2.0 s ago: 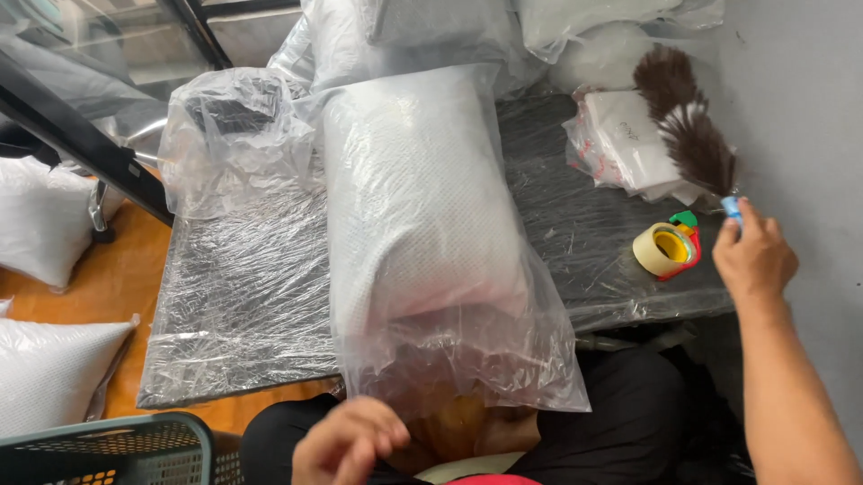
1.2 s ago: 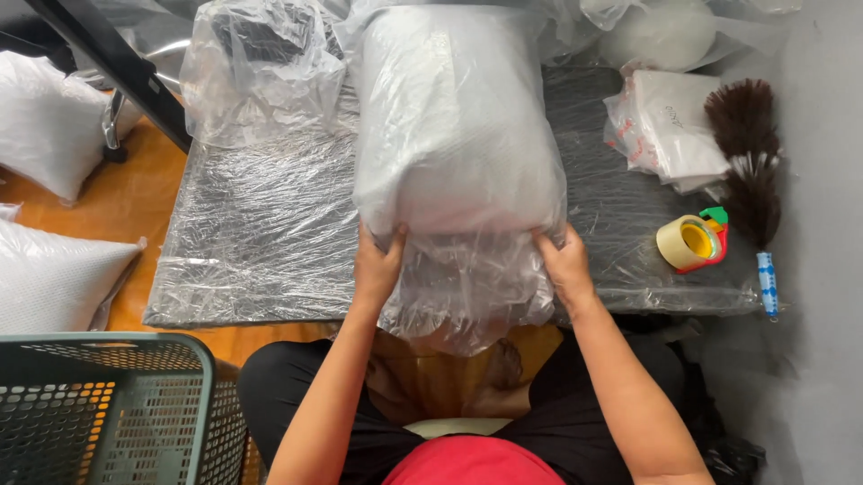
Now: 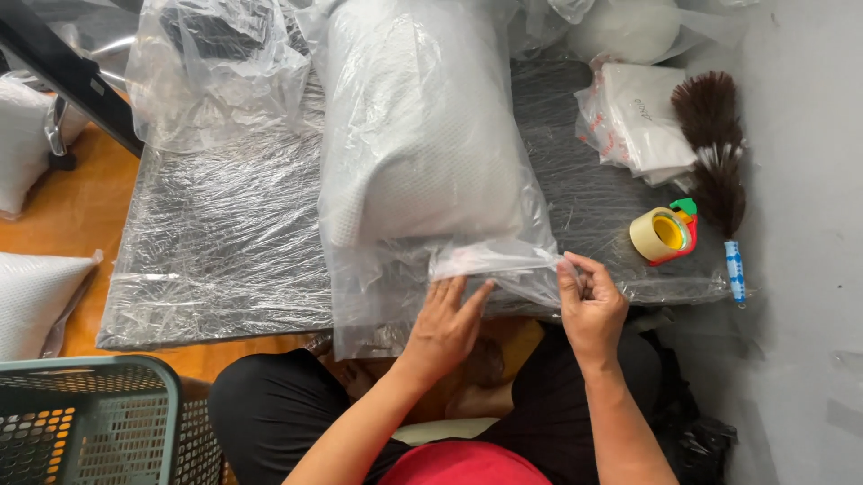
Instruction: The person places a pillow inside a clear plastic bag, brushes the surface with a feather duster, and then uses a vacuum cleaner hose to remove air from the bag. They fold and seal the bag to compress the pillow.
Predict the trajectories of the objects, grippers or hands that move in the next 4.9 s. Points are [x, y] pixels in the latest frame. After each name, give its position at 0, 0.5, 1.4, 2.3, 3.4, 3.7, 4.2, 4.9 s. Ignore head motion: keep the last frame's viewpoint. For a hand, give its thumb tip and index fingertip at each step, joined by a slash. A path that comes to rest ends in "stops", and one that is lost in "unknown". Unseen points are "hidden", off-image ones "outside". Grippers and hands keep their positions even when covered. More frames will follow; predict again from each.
gray vacuum cleaner hose: hidden hidden hidden hidden hidden hidden [679, 306] [659, 325]
left hand: [478, 308]/[490, 280] [467, 279]/[473, 258] [492, 303]/[472, 291] [504, 337]/[500, 318] [486, 277]/[481, 264] [512, 293]/[495, 282] [505, 279]/[493, 275] [517, 284]/[503, 285]
right hand: [563, 268]/[566, 259] [561, 275]/[576, 262] [510, 270]/[519, 261] [513, 277]/[523, 270] [517, 274]/[528, 279] [525, 272]/[540, 276] [647, 306]/[631, 315] [651, 310]/[673, 314]

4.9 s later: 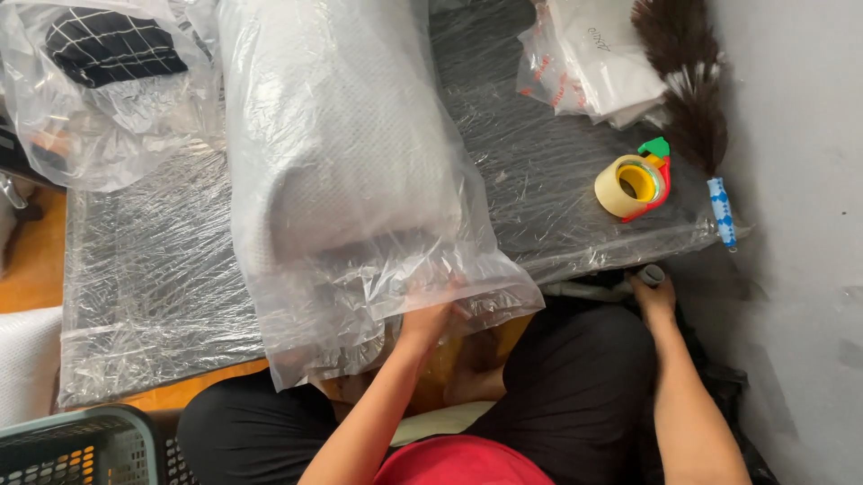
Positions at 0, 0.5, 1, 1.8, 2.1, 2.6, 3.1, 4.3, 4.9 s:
white pillow in clear plastic bag: [351, 162] [341, 161] [340, 162] [327, 165] [323, 168] [328, 167] [330, 165] [334, 166] [333, 172]
gray vacuum cleaner hose: [634, 283] [595, 315] [448, 298] [467, 288] [468, 289] [468, 281] [471, 282] [477, 281] [465, 282]
left hand: [457, 277]/[446, 277] [460, 275]/[456, 293] [440, 283]/[435, 270] [444, 285]/[434, 290] [435, 298]/[422, 290] [434, 271]/[428, 262] [434, 262]/[432, 268] [443, 283]/[443, 291] [442, 270]/[434, 278]
right hand: [623, 269]/[648, 268] [562, 323]/[590, 301] [441, 307]/[441, 271] [438, 284]/[459, 271] [444, 286]/[461, 258] [448, 287]/[463, 259] [451, 290]/[466, 252] [446, 275]/[470, 250] [444, 277]/[452, 253]

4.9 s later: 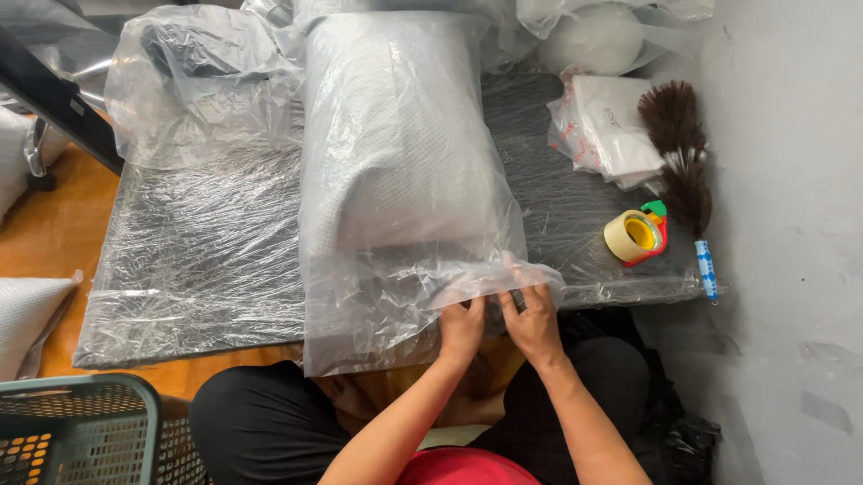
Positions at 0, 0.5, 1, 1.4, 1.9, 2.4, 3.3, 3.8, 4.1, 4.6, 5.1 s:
gray vacuum cleaner hose: [515, 294] [515, 295] [517, 294] [516, 295] [518, 295] [519, 297] [521, 285] [519, 290] [521, 289] [515, 290] [505, 314]
left hand: [491, 282]/[478, 291] [480, 294]/[480, 320] [480, 286]/[481, 279] [471, 287]/[481, 275] [485, 274]/[492, 278] [502, 295]/[491, 308] [494, 261]/[490, 253] [489, 282]/[478, 275] [500, 289]/[488, 288] [506, 312]/[490, 285] [495, 292]/[487, 287]
right hand: [495, 288]/[505, 267] [498, 287]/[508, 268] [498, 285]/[516, 267] [500, 284]/[509, 266] [505, 281]/[520, 266] [499, 280]/[526, 263] [506, 273]/[521, 253] [502, 281]/[517, 266] [504, 271]/[518, 258] [500, 272]/[515, 258] [510, 283]/[506, 271]

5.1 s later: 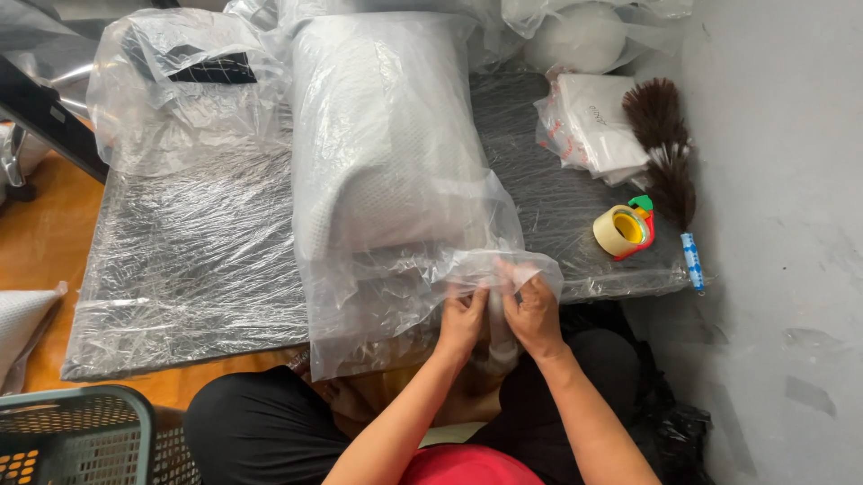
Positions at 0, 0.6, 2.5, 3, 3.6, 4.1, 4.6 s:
gray vacuum cleaner hose: [498, 310] [488, 315] [490, 317] [489, 309] [492, 324] [490, 334] [478, 346]
left hand: [487, 289]/[479, 284] [478, 277]/[488, 292] [482, 271]/[494, 292] [510, 292]/[500, 271] [479, 300]/[484, 300] [460, 354]/[448, 335] [458, 340]/[461, 310]
right hand: [501, 279]/[497, 268] [499, 284]/[490, 275] [526, 318]/[516, 301] [475, 258]/[473, 268] [450, 275]/[455, 269] [463, 280]/[450, 269] [457, 268]/[444, 270]

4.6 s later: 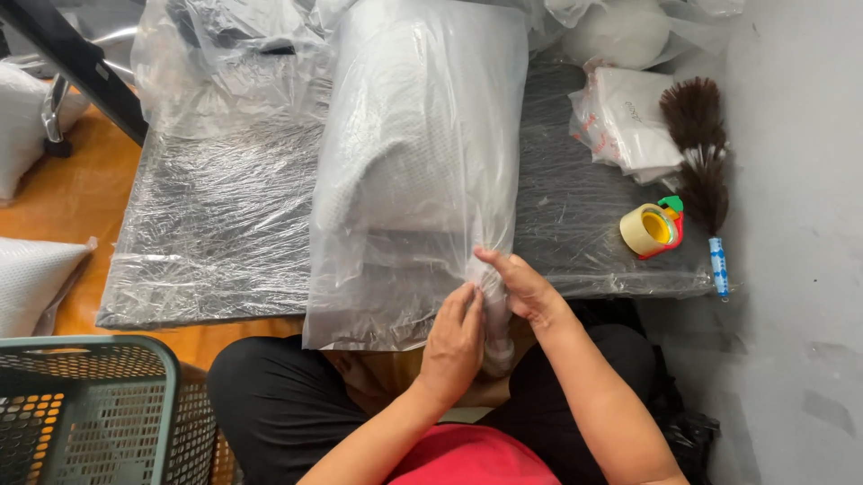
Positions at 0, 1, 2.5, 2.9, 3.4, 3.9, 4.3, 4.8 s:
white pillow in clear plastic bag: [421, 168] [425, 167] [417, 138] stops
gray vacuum cleaner hose: [496, 330] [491, 338] [469, 332] [479, 327] [469, 327] [466, 333] stops
left hand: [479, 321]/[484, 291] [389, 286]/[381, 282] [444, 278]/[438, 278] [436, 281]/[427, 280] [433, 290]/[417, 289] [419, 262]/[408, 260] [422, 273]/[416, 256] [385, 226]/[366, 238]
right hand: [482, 251]/[467, 254] [455, 284]/[463, 267] [436, 258]/[443, 252] [425, 260]/[421, 261] [426, 257]/[423, 254] [427, 256]/[419, 247] [416, 254]/[412, 250] [421, 262]/[417, 253]

